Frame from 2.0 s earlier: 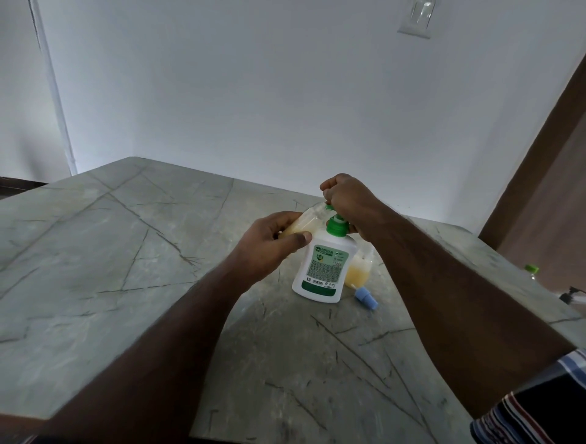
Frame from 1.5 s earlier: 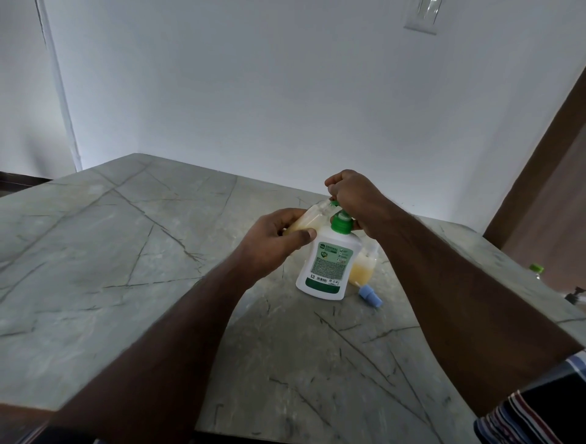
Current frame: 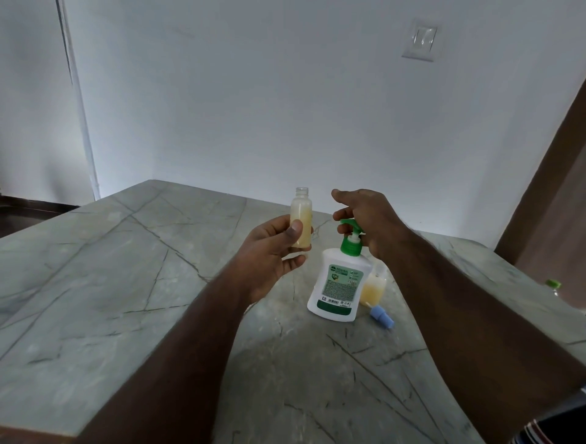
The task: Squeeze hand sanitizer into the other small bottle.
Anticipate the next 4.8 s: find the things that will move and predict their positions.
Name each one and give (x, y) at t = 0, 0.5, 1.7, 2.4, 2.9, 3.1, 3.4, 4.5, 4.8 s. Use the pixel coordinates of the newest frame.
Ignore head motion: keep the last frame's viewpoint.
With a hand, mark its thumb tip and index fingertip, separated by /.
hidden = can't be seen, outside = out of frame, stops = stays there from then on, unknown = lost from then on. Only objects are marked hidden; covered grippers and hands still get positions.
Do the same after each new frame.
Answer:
small clear cylindrical bottle: (300, 221) (312, 235) (320, 243) stops
left hand: (300, 227)/(310, 223) (312, 245)/(316, 231) (319, 254)/(323, 241) stops
right hand: (334, 190)/(338, 200) (333, 200)/(334, 204) (334, 217)/(331, 211) (336, 212)/(331, 206) (338, 211)/(333, 206) (337, 216)/(331, 209) (338, 213)/(333, 206) (338, 212)/(332, 207) (341, 218)/(332, 211)

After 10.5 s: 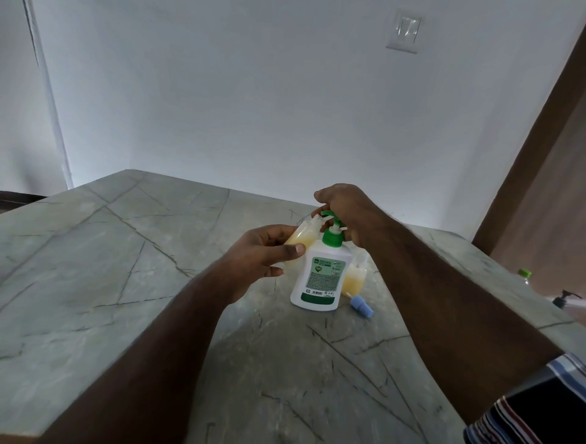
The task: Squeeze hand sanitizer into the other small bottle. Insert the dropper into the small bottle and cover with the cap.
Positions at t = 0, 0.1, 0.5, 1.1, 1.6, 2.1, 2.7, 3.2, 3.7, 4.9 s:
white sanitizer bottle with green pump: (323, 271) (323, 271) (323, 270) (331, 286) stops
small clear cylindrical bottle: (303, 237) (303, 237) (303, 236) (299, 240) (281, 264) (290, 280) (295, 285) (296, 284) stops
blue cap with dropper tube: (361, 307) (361, 307) (361, 307) (361, 307) (361, 307) (377, 279) (406, 229) (355, 222) (315, 252) (313, 250)
left hand: (301, 248)/(307, 234) (301, 247)/(306, 235) (302, 248)/(306, 234) (298, 249)/(303, 239) (286, 277)/(283, 260) (296, 296)/(292, 276) (298, 299)/(298, 277) (300, 298)/(300, 274) (299, 293)/(300, 272) (301, 292)/(302, 273)
right hand: (317, 195)/(318, 201) (319, 198)/(318, 201) (318, 201)/(316, 202) (338, 173)/(332, 189) (360, 291)/(370, 297) (358, 301)/(376, 304) (396, 236)/(396, 223) (346, 234)/(343, 219) (323, 258)/(304, 248) (304, 255)/(301, 223)

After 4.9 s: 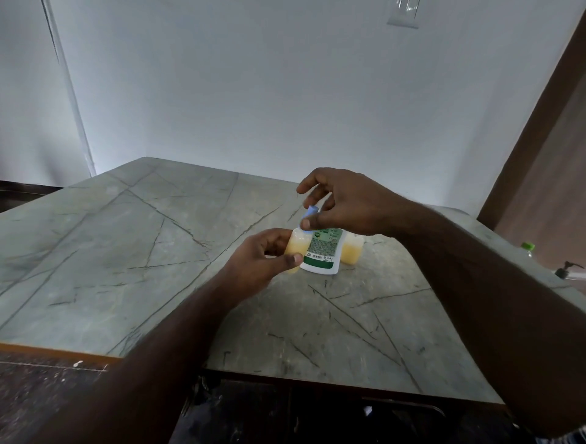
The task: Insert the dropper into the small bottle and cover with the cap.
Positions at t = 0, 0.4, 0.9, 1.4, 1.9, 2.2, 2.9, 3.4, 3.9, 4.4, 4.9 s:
white sanitizer bottle with green pump: (324, 245) (324, 245) (324, 245) (324, 245) (324, 245) (324, 245) (324, 245) (324, 245) (324, 245) (324, 245) (332, 232)
small clear cylindrical bottle: (299, 245) (298, 245) (297, 245) (298, 245) (297, 244) (296, 243) (299, 234) (306, 241) (300, 228) (361, 219) (384, 239)
blue cap with dropper tube: (309, 215) (307, 219) (306, 217) (307, 218) (308, 219) (302, 210) (310, 203) (311, 203) (310, 199) (375, 184) (395, 210)
left hand: (301, 254)/(302, 238) (300, 253)/(301, 237) (300, 250)/(301, 236) (301, 251)/(303, 237) (299, 250)/(302, 238) (293, 246)/(304, 236) (300, 235)/(307, 228) (305, 238)/(318, 233) (306, 228)/(311, 225) (313, 244)/(290, 220) (345, 246)/(300, 218)
right hand: (301, 219)/(299, 193) (307, 220)/(296, 188) (313, 223)/(291, 192) (305, 220)/(292, 189) (305, 223)/(291, 190) (306, 214)/(300, 182) (308, 208)/(305, 192) (312, 208)/(302, 191) (307, 205)/(304, 191) (371, 180)/(371, 162) (387, 210)/(389, 195)

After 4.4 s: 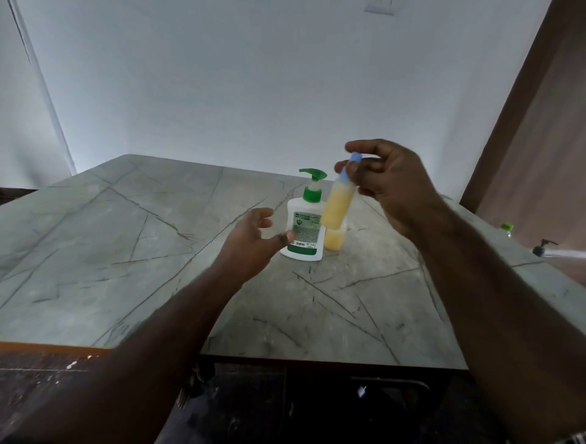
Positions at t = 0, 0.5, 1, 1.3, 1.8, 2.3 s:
white sanitizer bottle with green pump: (306, 224) (313, 219) (313, 220) (269, 211) (258, 207) (258, 205)
small clear cylindrical bottle: (338, 204) (364, 223) (358, 229) (339, 230) (309, 230) (302, 231)
blue cap with dropper tube: (350, 168) (372, 194) (366, 200) (347, 200) (313, 206) (306, 206)
left hand: (295, 231)/(272, 209) (327, 232)/(282, 207) (314, 231)/(298, 215) (274, 218)/(253, 210) (267, 221)/(239, 210) (269, 226)/(235, 207)
right hand: (345, 165)/(346, 148) (365, 195)/(367, 180) (360, 202)/(360, 189) (343, 201)/(343, 191) (313, 211)/(308, 202) (309, 205)/(301, 195)

